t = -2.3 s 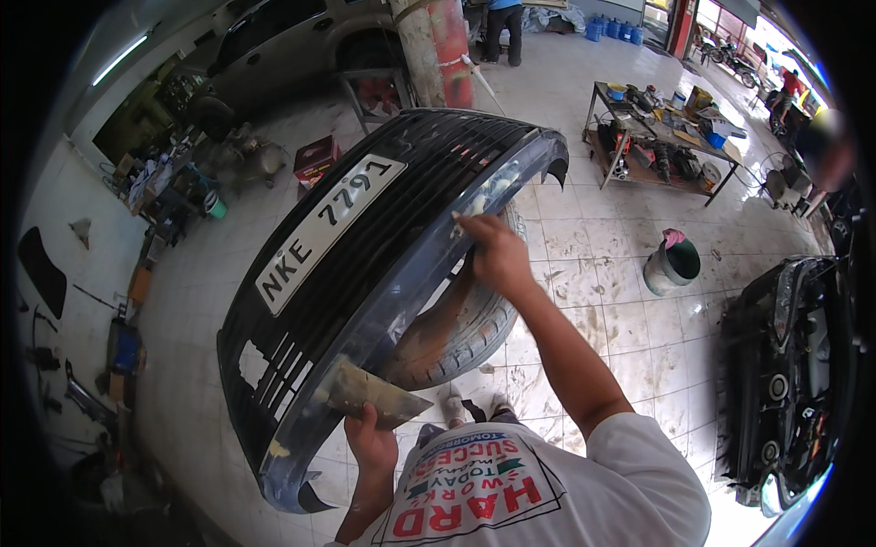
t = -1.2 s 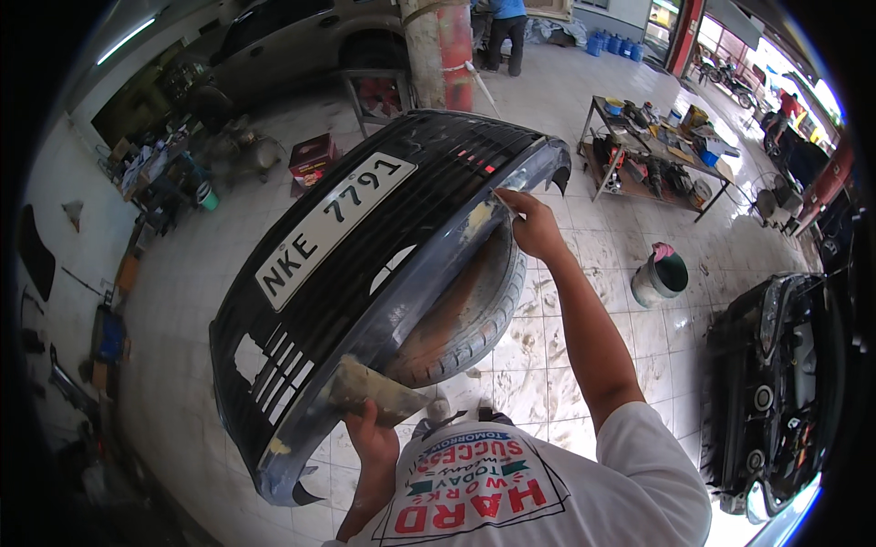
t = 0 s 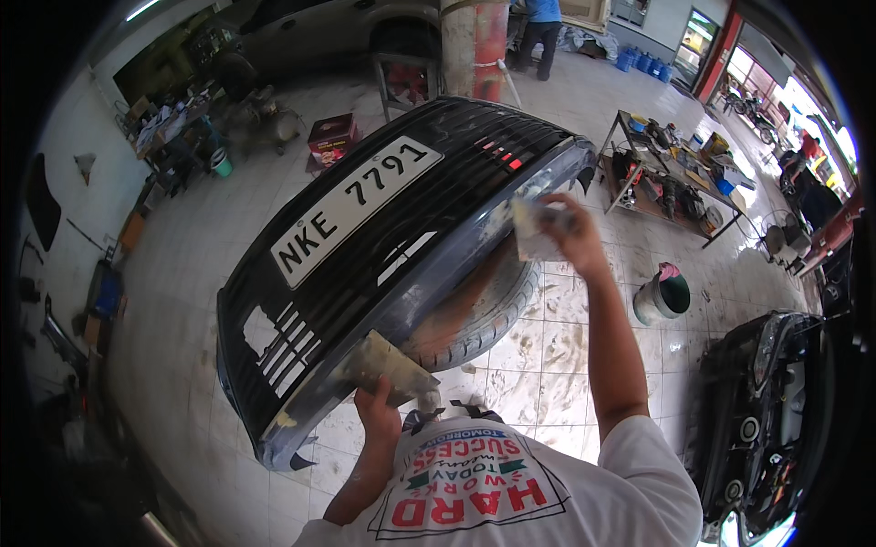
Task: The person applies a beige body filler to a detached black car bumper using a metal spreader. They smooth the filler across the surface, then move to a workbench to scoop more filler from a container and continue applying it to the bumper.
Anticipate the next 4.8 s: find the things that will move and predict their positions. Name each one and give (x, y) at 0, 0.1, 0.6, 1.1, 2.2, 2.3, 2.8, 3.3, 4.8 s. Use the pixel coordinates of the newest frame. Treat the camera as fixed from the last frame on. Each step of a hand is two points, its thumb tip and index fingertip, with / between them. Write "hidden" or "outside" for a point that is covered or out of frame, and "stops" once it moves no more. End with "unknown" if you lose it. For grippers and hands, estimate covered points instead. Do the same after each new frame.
flat metal filler plate: (391, 369) (391, 367) (391, 368) (448, 376) (309, 268) (331, 245) (376, 248) stops
metal spreader with dark grip: (539, 230) (556, 224) (504, 277) (502, 403) (429, 357) (421, 345) (418, 331) (422, 334) (405, 337)
left hand: (382, 376)/(374, 359) (383, 377)/(374, 359) (385, 377)/(376, 361) (447, 387)/(444, 377) (286, 266)/(311, 255) (306, 246)/(330, 238) (358, 239)/(378, 240) (356, 242)/(376, 243) (355, 245)/(376, 244)
right hand: (542, 229)/(540, 205) (554, 213)/(559, 192) (509, 273)/(521, 258) (508, 419)/(514, 411) (448, 383)/(421, 354) (426, 371)/(395, 349) (415, 363)/(390, 339) (420, 363)/(394, 340) (409, 368)/(379, 341)

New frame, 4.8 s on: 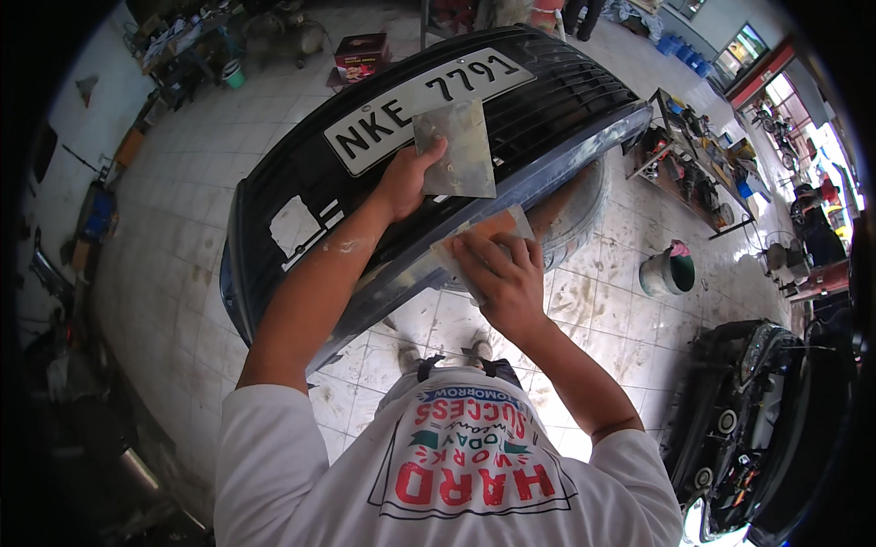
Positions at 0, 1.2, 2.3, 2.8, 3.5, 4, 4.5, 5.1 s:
flat metal filler plate: (456, 149) (453, 149) (447, 150) (447, 146) (460, 288) (559, 337) (644, 294) (635, 344)
metal spreader with dark grip: (485, 245) (505, 226) (508, 228) (552, 235) (557, 313) (594, 368) (608, 374) (664, 364)
left hand: (440, 137)/(456, 143) (435, 139)/(450, 142) (430, 139)/(442, 136) (428, 137)/(441, 134) (441, 289)/(447, 274) (554, 346)/(547, 342) (641, 316)/(628, 299) (639, 363)/(633, 350)
right hand: (479, 282)/(457, 245) (499, 260)/(484, 224) (501, 257)/(487, 221) (547, 244)/(553, 217) (549, 336)/(571, 315) (587, 388)/(603, 339) (611, 386)/(606, 362) (674, 362)/(673, 356)

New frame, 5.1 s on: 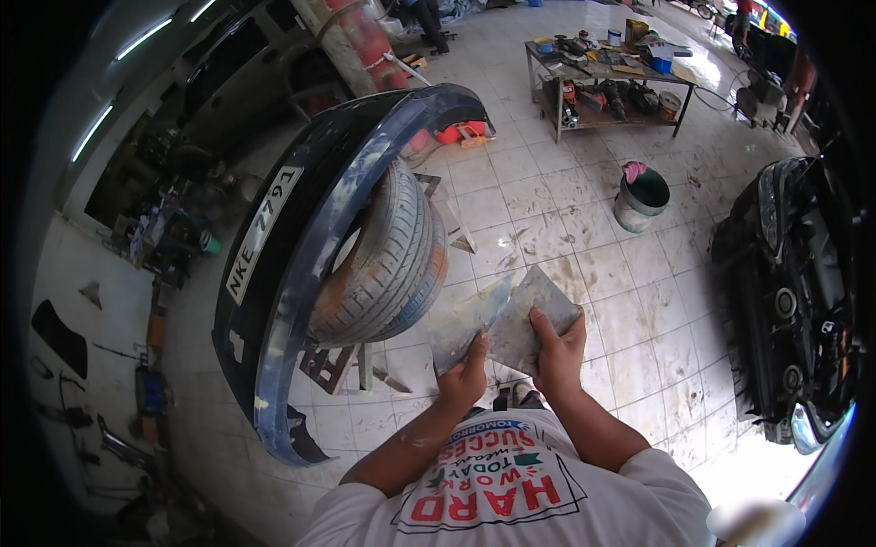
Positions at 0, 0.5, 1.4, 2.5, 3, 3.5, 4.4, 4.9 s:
flat metal filler plate: (467, 320) (456, 327) (505, 316) (536, 215) (524, 199) (571, 124) (555, 109) (514, 96)
metal spreader with dark grip: (531, 320) (505, 320) (555, 315) (597, 209) (589, 199) (593, 132) (577, 95) (540, 96)
left hand: (482, 337)/(476, 326) (475, 352)/(471, 342) (502, 320)/(497, 315) (537, 216)/(541, 219) (525, 203)/(527, 207) (572, 129)/(565, 125) (552, 106)/(559, 114) (510, 92)/(515, 102)
right hand: (535, 313)/(552, 303) (499, 319)/(521, 306) (558, 320)/(553, 293) (596, 218)/(589, 205) (588, 193)/(590, 192) (589, 127)/(578, 129) (581, 98)/(572, 88) (542, 92)/(541, 98)

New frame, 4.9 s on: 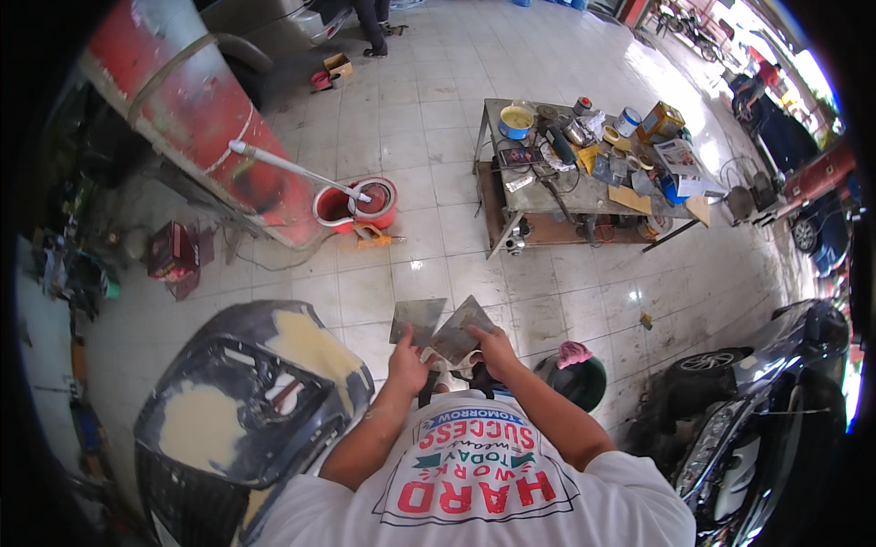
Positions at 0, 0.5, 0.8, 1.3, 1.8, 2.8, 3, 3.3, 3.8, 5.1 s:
flat metal filler plate: (416, 321) (391, 279) (354, 300) (384, 203) (437, 129) (433, 133) (431, 153) (433, 174) (435, 257) (410, 287)
metal spreader with dark grip: (463, 331) (413, 271) (375, 297) (403, 203) (462, 131) (440, 131) (435, 147) (437, 168) (446, 251) (494, 284)
left hand: (409, 324)/(417, 327) (387, 277)/(389, 281) (357, 294)/(359, 300) (388, 199)/(385, 209) (439, 130)/(440, 134) (453, 146)/(435, 130) (462, 164)/(441, 149) (463, 192)/(442, 173) (455, 270)/(431, 250) (408, 289)/(400, 286)
right hand: (468, 330)/(464, 332) (472, 225)/(472, 223) (505, 176)/(508, 169) (512, 183)/(513, 181) (465, 130)/(452, 138) (449, 121)/(431, 133) (437, 131)/(417, 149) (443, 151)/(416, 171) (440, 240)/(422, 255) (471, 277)/(450, 294)

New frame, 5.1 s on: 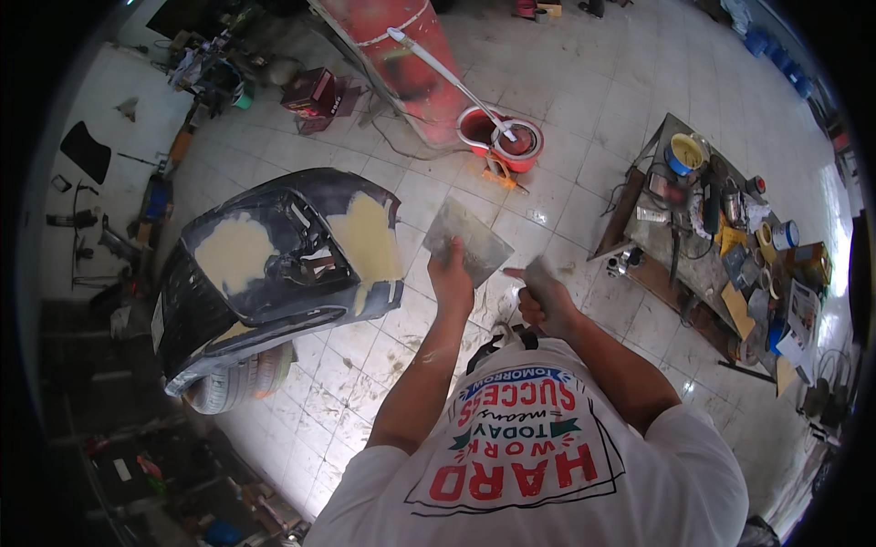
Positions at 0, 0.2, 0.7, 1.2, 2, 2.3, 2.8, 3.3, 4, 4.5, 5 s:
flat metal filler plate: (468, 241) (498, 256) (538, 284) (597, 231) (476, 261) (509, 279) (504, 276) (508, 275) (516, 275) (530, 296) (521, 284)
metal spreader with dark grip: (543, 290) (549, 290) (574, 295) (642, 273) (493, 295) (517, 317) (511, 313) (515, 309) (523, 309) (534, 331) (524, 319)
left hand: (463, 241)/(463, 234) (496, 248)/(512, 240) (496, 204)/(497, 218) (497, 244)/(487, 250) (367, 198)/(360, 178) (363, 208)/(352, 188) (373, 227)/(365, 203) (379, 253)/(370, 224) (381, 307)/(383, 269) (376, 213)/(367, 190) (382, 239)/(371, 212)
right hand: (526, 269)/(501, 270) (532, 262)/(530, 283) (554, 272)/(560, 293) (628, 236)/(617, 242) (482, 276)/(471, 287) (515, 295)/(507, 294) (512, 288)/(501, 295) (515, 287)/(506, 292) (522, 288)/(514, 289) (535, 307)/(526, 313) (524, 296)/(520, 300)

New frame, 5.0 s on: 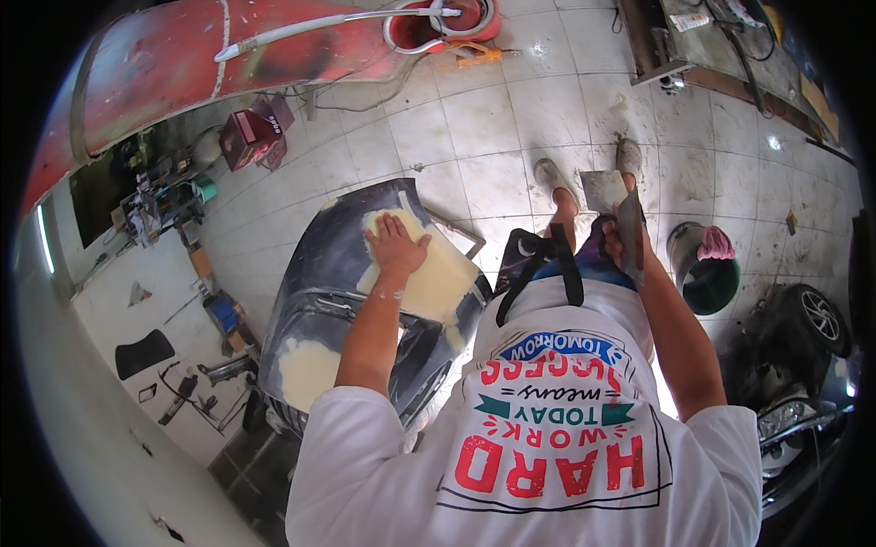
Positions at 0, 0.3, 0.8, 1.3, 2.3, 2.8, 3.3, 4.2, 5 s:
flat metal filler plate: (604, 191) (606, 186) (619, 167) (656, 96) outside outside hidden hidden hidden
metal spreader with dark grip: (631, 234) (633, 226) (649, 208) (722, 194) outside outside hidden hidden hidden
left hand: (426, 236)/(392, 216) (440, 250)/(404, 227) (477, 285)/(442, 255) (553, 229)/(537, 206) outside outside unknown
right hand: (616, 206)/(613, 211) (622, 196)/(618, 211) (633, 178)/(628, 191) (686, 133)/(685, 186) outside outside unknown

